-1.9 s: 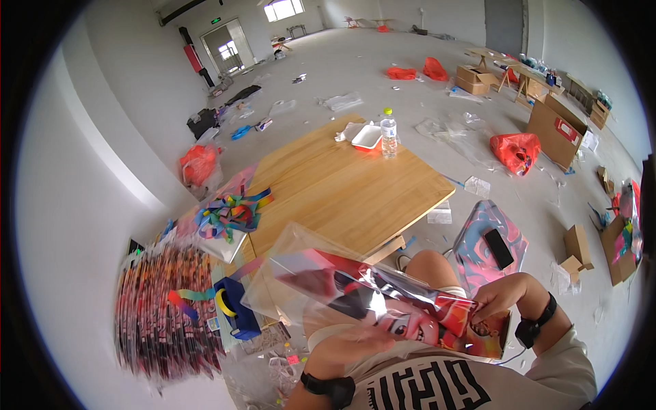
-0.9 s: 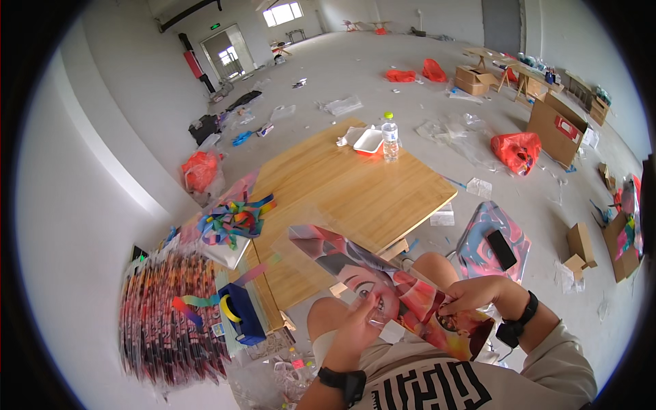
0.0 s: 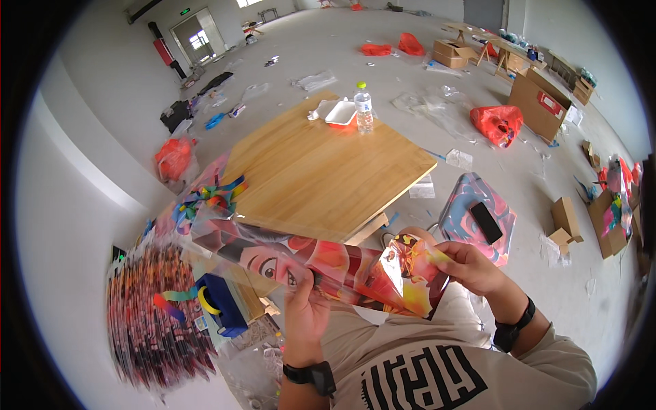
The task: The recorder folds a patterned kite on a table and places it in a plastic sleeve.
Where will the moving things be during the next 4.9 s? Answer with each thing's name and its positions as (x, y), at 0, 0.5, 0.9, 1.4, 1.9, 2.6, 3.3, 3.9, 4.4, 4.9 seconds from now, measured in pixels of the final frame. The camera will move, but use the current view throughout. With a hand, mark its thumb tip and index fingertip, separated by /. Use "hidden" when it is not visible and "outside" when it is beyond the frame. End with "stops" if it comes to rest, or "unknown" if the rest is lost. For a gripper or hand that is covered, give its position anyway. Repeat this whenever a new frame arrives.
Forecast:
folded red cartoon-face kite: (323, 269) (342, 228) (327, 212) (403, 209) (414, 220) (420, 211) (371, 205) (337, 214) (295, 223) (305, 245)
clear plastic sleeve: (287, 262) (310, 202) (296, 183) (411, 177) (430, 187) (435, 179) (369, 178) (320, 192) (266, 208) (273, 230)
left hand: (306, 275)/(309, 258) (307, 247)/(325, 227) (376, 284)/(358, 258) (383, 294)/(370, 276) (369, 293)/(358, 291) (373, 289)/(370, 288) (360, 278)/(358, 278) (370, 286)/(365, 269) (322, 251)/(316, 239) (300, 269)/(314, 246)
right hand: (440, 263)/(426, 254) (415, 281)/(407, 281) (402, 283)/(395, 277) (414, 245)/(405, 232) (440, 231)/(421, 227) (438, 237)/(410, 217) (393, 276)/(389, 260) (392, 279)/(387, 269) (416, 285)/(386, 267) (403, 276)/(395, 273)

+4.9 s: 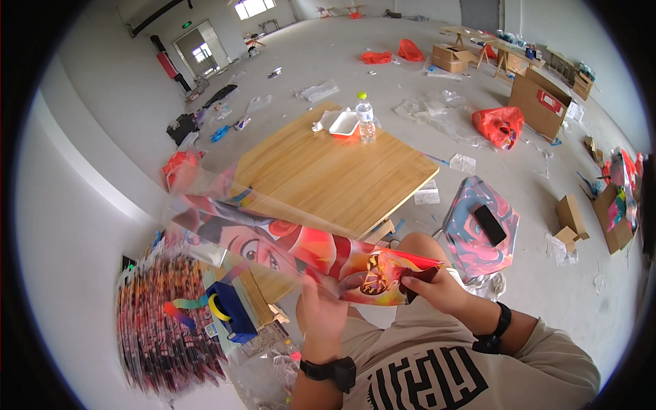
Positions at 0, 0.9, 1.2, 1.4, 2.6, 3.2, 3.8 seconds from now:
folded red cartoon-face kite: (310, 252) (309, 250) (311, 249) (310, 252) (304, 256) (295, 254) (343, 270)
clear plastic sleeve: (279, 239) (281, 240) (282, 239) (284, 243) (287, 251) (283, 248) (338, 266)
left hand: (305, 274)/(318, 252) (367, 290)/(352, 269) (366, 277)/(355, 263) (353, 276)/(343, 264) (336, 274)/(332, 267) (372, 283)/(371, 271) (350, 275)/(360, 264)
right hand: (405, 279)/(397, 277) (410, 270)/(400, 270) (411, 271)/(402, 275) (414, 267)/(404, 269) (424, 279)/(411, 270) (405, 275)/(397, 274) (409, 282)/(399, 276)

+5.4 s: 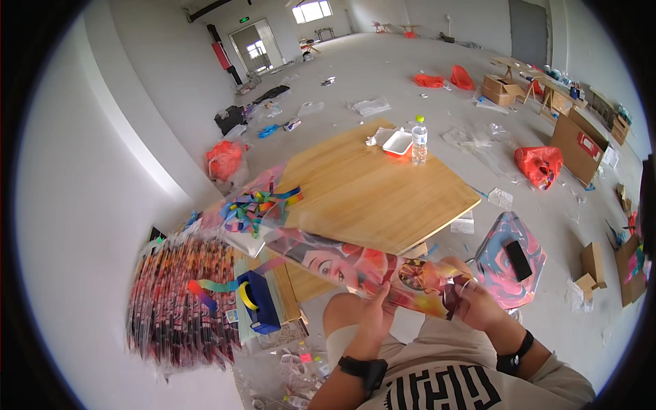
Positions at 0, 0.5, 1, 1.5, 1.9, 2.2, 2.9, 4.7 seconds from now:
folded red cartoon-face kite: (369, 270) (359, 266) (409, 254) (443, 257) (316, 260) (196, 301) (145, 291) hidden
clear plastic sleeve: (369, 270) (365, 264) (413, 251) (448, 254) (316, 260) (196, 301) (145, 291) hidden
left hand: (384, 284)/(389, 276) (358, 278)/(362, 268) (383, 298)/(401, 282) (371, 290)/(387, 275) (279, 300)/(288, 290) (193, 333)/(193, 320) (141, 328)/(143, 321) (326, 407)/(328, 407)
right hand: (457, 283)/(446, 276) (491, 261)/(486, 242) (510, 210)/(495, 211) (590, 202)/(574, 179) (499, 221)/(474, 218) (461, 260)/(449, 262) (457, 256)/(446, 257) (493, 326)/(469, 342)

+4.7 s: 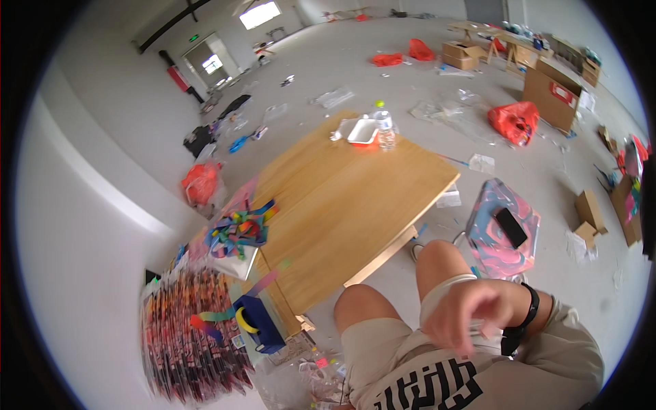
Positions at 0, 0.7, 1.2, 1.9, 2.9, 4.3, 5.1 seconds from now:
small white earbud case: hidden hidden hidden (310, 409) (383, 372) hidden hidden
left hand: (349, 409)/(350, 407) (355, 402)/(348, 394) (361, 395)/(352, 385) outside/(324, 404) (360, 374)/(396, 347) (364, 409)/(362, 400) (360, 396)/(350, 394)

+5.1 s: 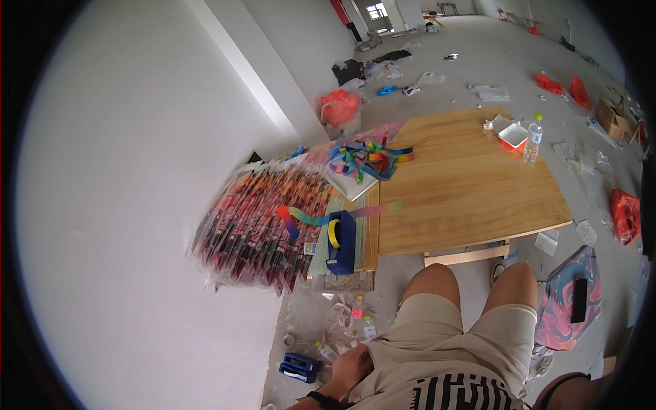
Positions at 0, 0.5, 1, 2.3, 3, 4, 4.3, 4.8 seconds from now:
left hand: (372, 359)/(366, 353) (368, 360)/(368, 352) (370, 358)/(375, 347) (363, 356)/(375, 341) (351, 345)/(354, 337) (493, 299)/(497, 292) (550, 287)/(551, 290) (544, 275)/(538, 275)
right hand: (519, 366)/(503, 351) (488, 368)/(471, 348) (444, 354)/(426, 325) (620, 329)/(610, 321) (571, 324)/(583, 317) (561, 314)/(580, 291) (565, 310)/(586, 293) (566, 314)/(583, 296)

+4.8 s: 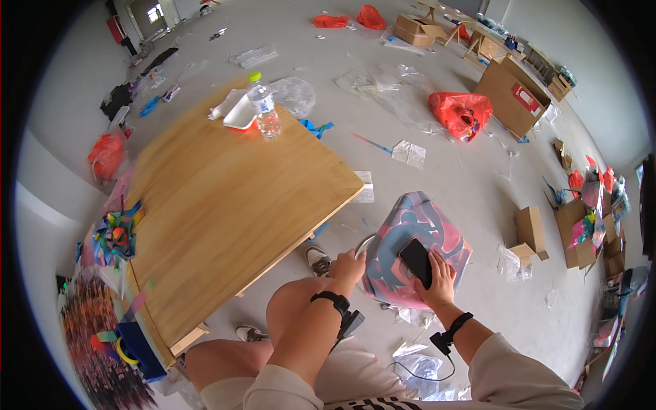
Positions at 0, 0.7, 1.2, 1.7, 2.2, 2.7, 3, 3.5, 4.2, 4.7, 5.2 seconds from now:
left hand: (360, 253)/(353, 252) (369, 256)/(366, 251) (375, 252)/(372, 244) (361, 238)/(344, 224) (366, 239)/(353, 234) (366, 239)/(356, 230) (365, 237)/(353, 233) (364, 237)/(356, 241) (360, 238)/(355, 239) (360, 237)/(352, 238) (384, 253)/(373, 240)

